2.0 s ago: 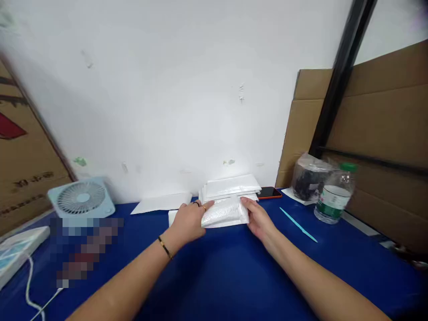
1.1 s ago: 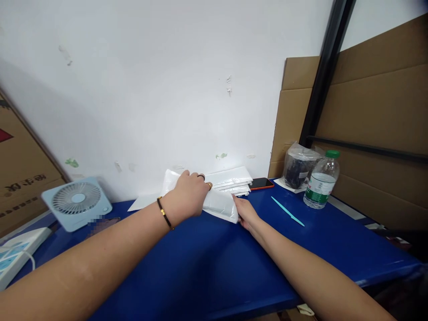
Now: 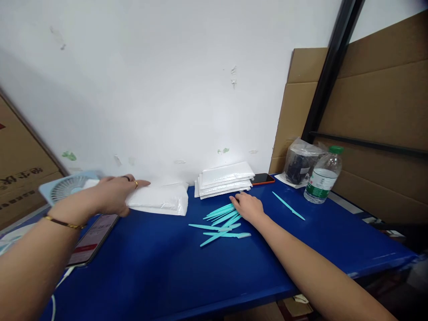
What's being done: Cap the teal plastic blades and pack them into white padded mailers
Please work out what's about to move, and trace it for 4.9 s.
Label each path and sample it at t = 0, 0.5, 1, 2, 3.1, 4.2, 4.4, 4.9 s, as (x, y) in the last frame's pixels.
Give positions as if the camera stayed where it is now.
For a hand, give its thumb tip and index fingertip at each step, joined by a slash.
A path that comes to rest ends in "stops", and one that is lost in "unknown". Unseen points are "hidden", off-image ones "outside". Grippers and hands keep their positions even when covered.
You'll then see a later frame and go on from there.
white padded mailer: (139, 197) (137, 220) (143, 217) stops
left hand: (122, 204)/(150, 183) (189, 207)/(190, 193) (209, 199)/(209, 201) (216, 212)/(212, 211) (215, 208)/(211, 212) (211, 208)/(208, 207) (221, 218)/(217, 218) (211, 207)/(209, 208)
right hand: (231, 197)/(235, 204) (235, 203)/(234, 205) (237, 197)/(236, 197) (236, 209)/(236, 208) (229, 205)/(233, 205) (241, 207)/(243, 205) (242, 219)/(243, 215) (248, 211)/(250, 207)

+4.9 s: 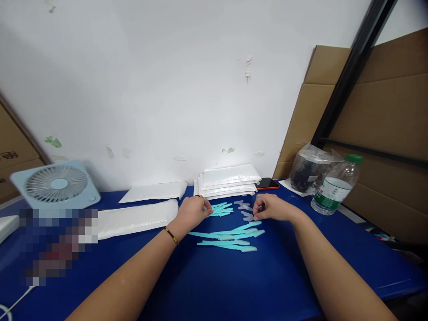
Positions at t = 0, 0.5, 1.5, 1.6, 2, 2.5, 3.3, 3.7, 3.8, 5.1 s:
left hand: (212, 211)/(209, 212) (216, 215)/(214, 218) (215, 238)/(211, 234) (216, 236)/(212, 234) (215, 216)/(212, 213) (216, 222)/(214, 222) (217, 221)/(213, 217) (226, 236)/(221, 235) (222, 232)/(217, 231) (228, 230)/(224, 211)
right hand: (254, 219)/(255, 214) (247, 214)/(250, 214) (247, 218)/(248, 218) (241, 224)/(242, 223) (246, 215)/(249, 213) (248, 220)/(250, 219) (245, 216)/(248, 216) (248, 242)/(248, 237) (247, 236)/(250, 233) (245, 204)/(243, 204)

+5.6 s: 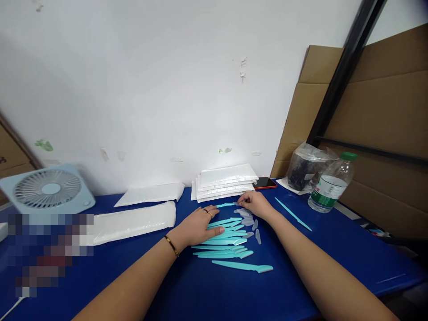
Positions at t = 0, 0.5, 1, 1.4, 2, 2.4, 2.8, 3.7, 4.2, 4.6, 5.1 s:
left hand: (223, 231)/(222, 211) (217, 220)/(217, 213) (213, 216)/(214, 214) (212, 217)/(215, 218) (211, 214)/(213, 210) (209, 211)/(213, 213) (217, 223)/(215, 223) (209, 209)/(210, 209) (213, 217)/(213, 221) (212, 215)/(212, 219) (216, 220)/(215, 220)
right hand: (240, 204)/(238, 204) (243, 208)/(243, 208) (240, 213)/(240, 213) (240, 212)/(238, 214) (239, 207)/(236, 209) (234, 210)/(233, 212) (243, 211)/(239, 211) (241, 213)/(240, 211) (243, 213)/(244, 212) (237, 216)/(236, 215) (248, 228)/(248, 223)

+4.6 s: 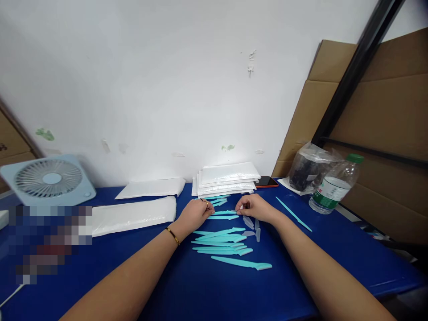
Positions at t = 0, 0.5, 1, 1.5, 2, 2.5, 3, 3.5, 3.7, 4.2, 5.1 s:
teal plastic blade: hidden hidden hidden hidden hidden (221, 233) (221, 233) (221, 233) (221, 233) (221, 233) (223, 224)
clear plastic blade cap: hidden hidden hidden hidden (249, 233) (249, 233) (249, 233) (249, 233) (249, 233) (249, 233) (247, 221)
left hand: (213, 211)/(212, 215) (217, 217)/(215, 216) (216, 216)/(214, 217) (216, 215)/(214, 217) (219, 215)/(217, 213) (217, 218)/(216, 220) (216, 210)/(217, 206) (216, 221)/(215, 224) (214, 219)/(214, 223) (217, 210)/(218, 211) (215, 225)/(214, 229)
right hand: (238, 213)/(236, 212) (248, 225)/(248, 221) (244, 217)/(245, 216) (245, 213)/(243, 214) (240, 209)/(240, 208) (246, 219)/(245, 216) (242, 212)/(239, 211) (247, 220)/(246, 218) (242, 219)/(241, 218) (236, 213)/(234, 213) (250, 221)/(250, 221)

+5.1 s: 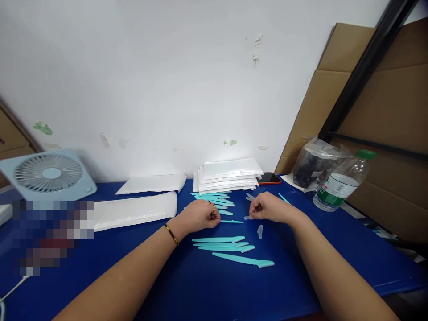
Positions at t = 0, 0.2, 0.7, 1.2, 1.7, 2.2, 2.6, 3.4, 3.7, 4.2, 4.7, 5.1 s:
teal plastic blade: (228, 249) (228, 249) (228, 249) (228, 249) (228, 249) (228, 249) (228, 249) (228, 249) (228, 249) (227, 237) (225, 224) (226, 224)
teal plastic blade: (222, 245) (222, 245) (222, 245) (222, 245) (222, 245) (222, 245) (222, 245) (225, 225) (224, 221) hidden hidden hidden
teal plastic blade: (219, 240) (219, 240) (219, 240) (219, 240) (220, 241) (224, 228) (221, 215) hidden hidden hidden hidden hidden
teal plastic blade: (224, 221) (224, 221) (225, 220) (224, 211) hidden hidden hidden hidden hidden hidden hidden hidden
clear plastic blade cap: (260, 232) (260, 232) (260, 232) (260, 232) (247, 229) (241, 227) hidden hidden hidden hidden hidden hidden
left hand: (216, 222)/(215, 225) (215, 221)/(215, 225) (214, 220)/(213, 224) (221, 219)/(218, 219) (224, 238)/(218, 229) (224, 228)/(216, 224) (224, 215)/(218, 212) (223, 226)/(220, 223) (222, 222)/(220, 220) (228, 239)/(224, 235) (224, 224)/(221, 225) (225, 225)/(221, 224)
right hand: (251, 218)/(252, 218) (251, 217)/(249, 213) (247, 220)/(244, 221) (257, 227)/(249, 219) (253, 233)/(248, 226) (247, 229)/(245, 226) (251, 197)/(249, 198) (248, 224)/(246, 220) (237, 222)/(234, 219) (259, 209)/(257, 207) (253, 214)/(249, 212) (246, 222)/(241, 217)

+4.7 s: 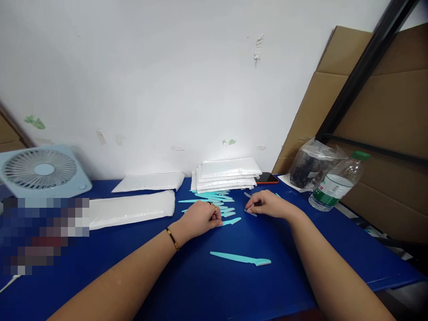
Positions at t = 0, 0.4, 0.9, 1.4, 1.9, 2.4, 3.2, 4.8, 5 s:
bunch of teal plastic blades: (214, 202) (214, 202) (214, 202) (214, 202) (214, 202) (217, 207) (215, 221) (236, 240) (231, 235)
teal plastic blade: (241, 259) (241, 259) (241, 259) (228, 222) (228, 221) hidden hidden hidden hidden
clear plastic blade cap: (247, 195) (247, 195) (248, 195) (250, 213) (246, 219) hidden hidden hidden hidden
left hand: (222, 223)/(219, 224) (223, 224)/(219, 223) (236, 243)/(232, 232) (214, 224)/(215, 228) (213, 222)/(214, 227) (221, 229)/(212, 195) (219, 223)/(214, 208) (225, 223)/(221, 215) (216, 221)/(218, 214)
right hand: (251, 214)/(248, 212) (244, 221)/(239, 216) (251, 196)/(250, 194) (253, 215)/(252, 213) (249, 221)/(247, 219) (238, 227)/(232, 192) (218, 221)/(215, 213) (230, 231)/(227, 206) (233, 232)/(230, 222)

